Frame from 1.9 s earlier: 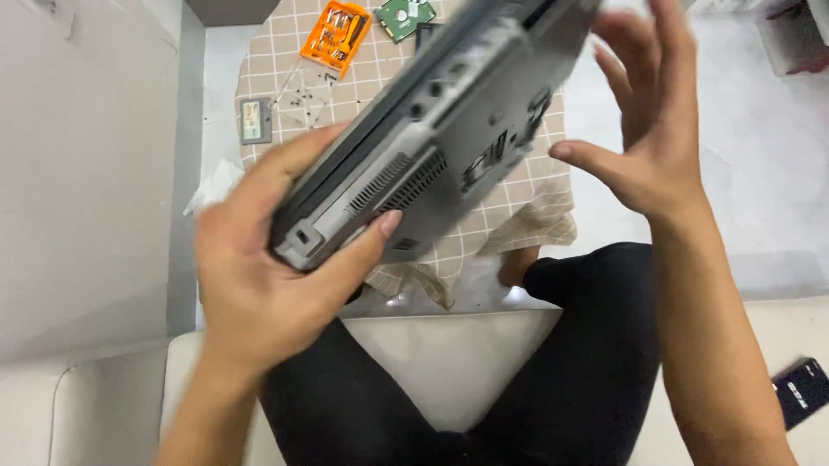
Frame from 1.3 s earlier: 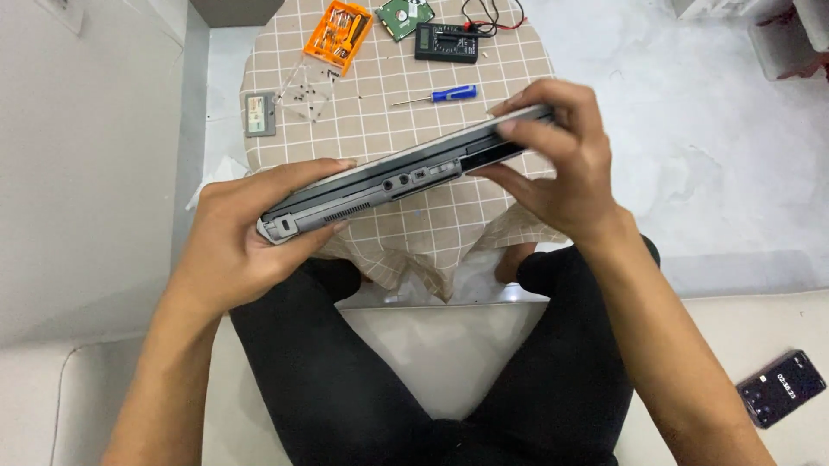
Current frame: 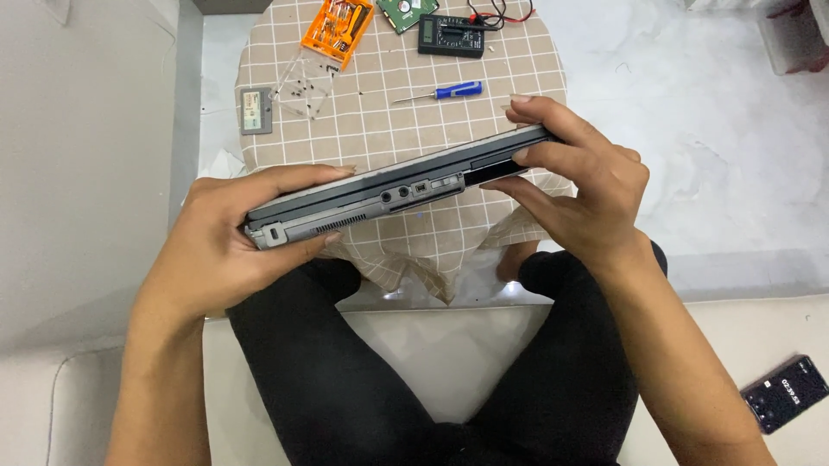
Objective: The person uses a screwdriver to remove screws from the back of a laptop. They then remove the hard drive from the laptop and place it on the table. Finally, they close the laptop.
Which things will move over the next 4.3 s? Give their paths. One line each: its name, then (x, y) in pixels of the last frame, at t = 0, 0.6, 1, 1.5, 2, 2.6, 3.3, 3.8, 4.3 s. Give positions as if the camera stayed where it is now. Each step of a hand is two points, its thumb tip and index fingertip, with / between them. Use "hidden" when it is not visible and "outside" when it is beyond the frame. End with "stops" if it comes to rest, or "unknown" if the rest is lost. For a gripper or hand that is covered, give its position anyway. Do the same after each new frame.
gray Dell laptop: (402, 186) (402, 178) (401, 173) (400, 167) (397, 171) (396, 172) (389, 171) (384, 164) (399, 184)
left hand: (339, 238)/(345, 173) (334, 235)/(340, 168) (334, 231)/(340, 162) (333, 225)/(339, 159) (333, 226)/(339, 158) (331, 227)/(337, 161) (328, 225)/(337, 153) (327, 215)/(334, 144) (326, 244)/(339, 177)
right hand: (484, 179)/(525, 156) (494, 183)/(560, 142) (491, 174)/(553, 136) (512, 162)/(532, 131) (510, 150)/(524, 136) (524, 130)/(518, 119) (530, 99)/(527, 117) (543, 75)/(545, 128) unknown

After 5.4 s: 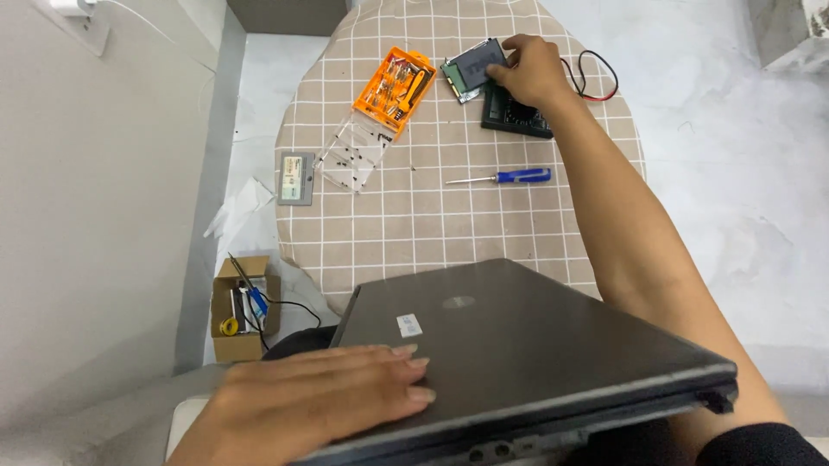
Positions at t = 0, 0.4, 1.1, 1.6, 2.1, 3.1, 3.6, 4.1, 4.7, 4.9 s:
gray Dell laptop: (505, 356) (508, 334) (504, 322) (489, 356) (459, 250) (460, 247) (462, 250) (465, 242) (352, 248) (420, 377)
black plastic slot card: (477, 62) (474, 63) (502, 71) (523, 77) stops
hard drive with green circuit board: (462, 80) (467, 69) (514, 47) (508, 74) stops
left hand: outside/(426, 398) (357, 416)/(421, 385) (347, 406)/(409, 377) (377, 415)/(393, 334) (396, 321)/(365, 274) (395, 327)/(364, 277) (396, 330)/(363, 285) (389, 328)/(358, 280) (263, 300)/(210, 234) (189, 322)/(196, 292)
right hand: (489, 67)/(505, 42) (449, 92)/(474, 42) (498, 61)/(531, 48) (644, 146)/(596, 132) (519, 289)/(520, 258) (494, 285)/(497, 259) (493, 280)/(496, 261) (489, 276)/(495, 260) (572, 330)/(594, 332) outside

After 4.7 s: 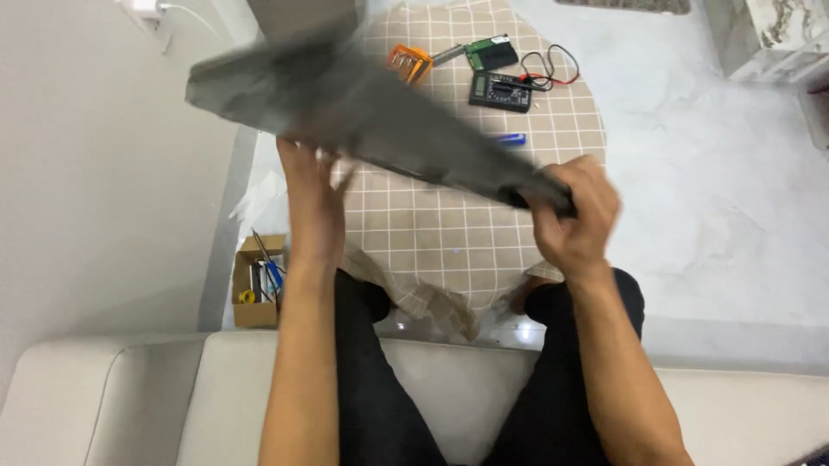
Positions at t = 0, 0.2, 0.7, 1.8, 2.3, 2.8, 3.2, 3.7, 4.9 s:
gray Dell laptop: (369, 114) (413, 192) (458, 204) (334, 254) (338, 223) (411, 224) (432, 191) (461, 228) (449, 202)
gray optical drive: hidden hidden hidden (320, 239) (320, 239) (426, 208) hidden hidden (501, 22)
left hand: (311, 146)/(275, 115) (256, 176)/(258, 168) (316, 223)/(341, 201) (360, 182)/(401, 200) (365, 181)/(399, 194) (371, 180)/(411, 186) (326, 178)/(355, 182) (381, 167)/(364, 184) (365, 156)/(345, 182)
right hand: (519, 183)/(533, 182) (534, 214)/(534, 223) (615, 219)/(557, 169) (324, 387)/(351, 224) (315, 326)/(337, 204) (410, 228)/(427, 141) (489, 166)/(508, 97) (569, 176)/(559, 185) outside/(537, 1)

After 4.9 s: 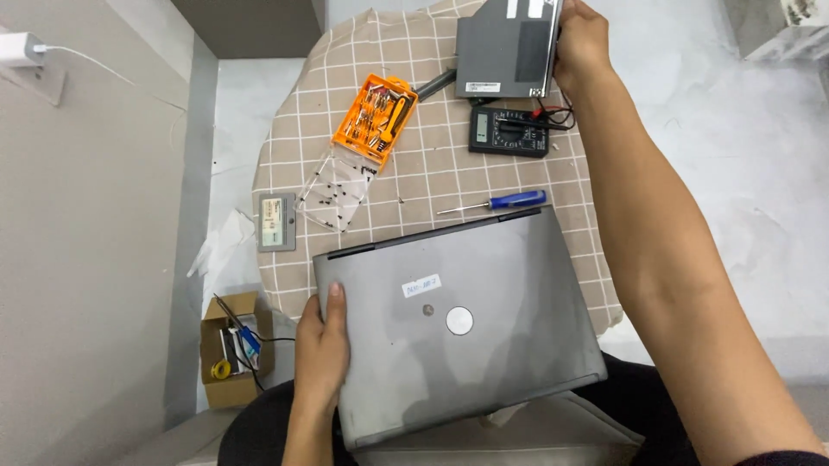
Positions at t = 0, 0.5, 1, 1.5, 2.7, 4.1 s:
gray Dell laptop: (456, 324) (454, 320) (466, 316) (499, 316) (506, 333) (514, 354)
gray optical drive: (505, 49) (484, 74) (478, 82) (478, 107) stops
left hand: (334, 285)/(312, 294) (335, 284)/(320, 292) (344, 281)/(330, 288) (379, 283)/(357, 291) (425, 333)/(378, 295) (494, 453)/(480, 383)
right hand: (563, 7)/(552, 15) (502, 30)/(525, 37) (521, 35)/(531, 43) (613, 294)/(617, 269) (578, 264)/(580, 242) (524, 439)/(527, 405)

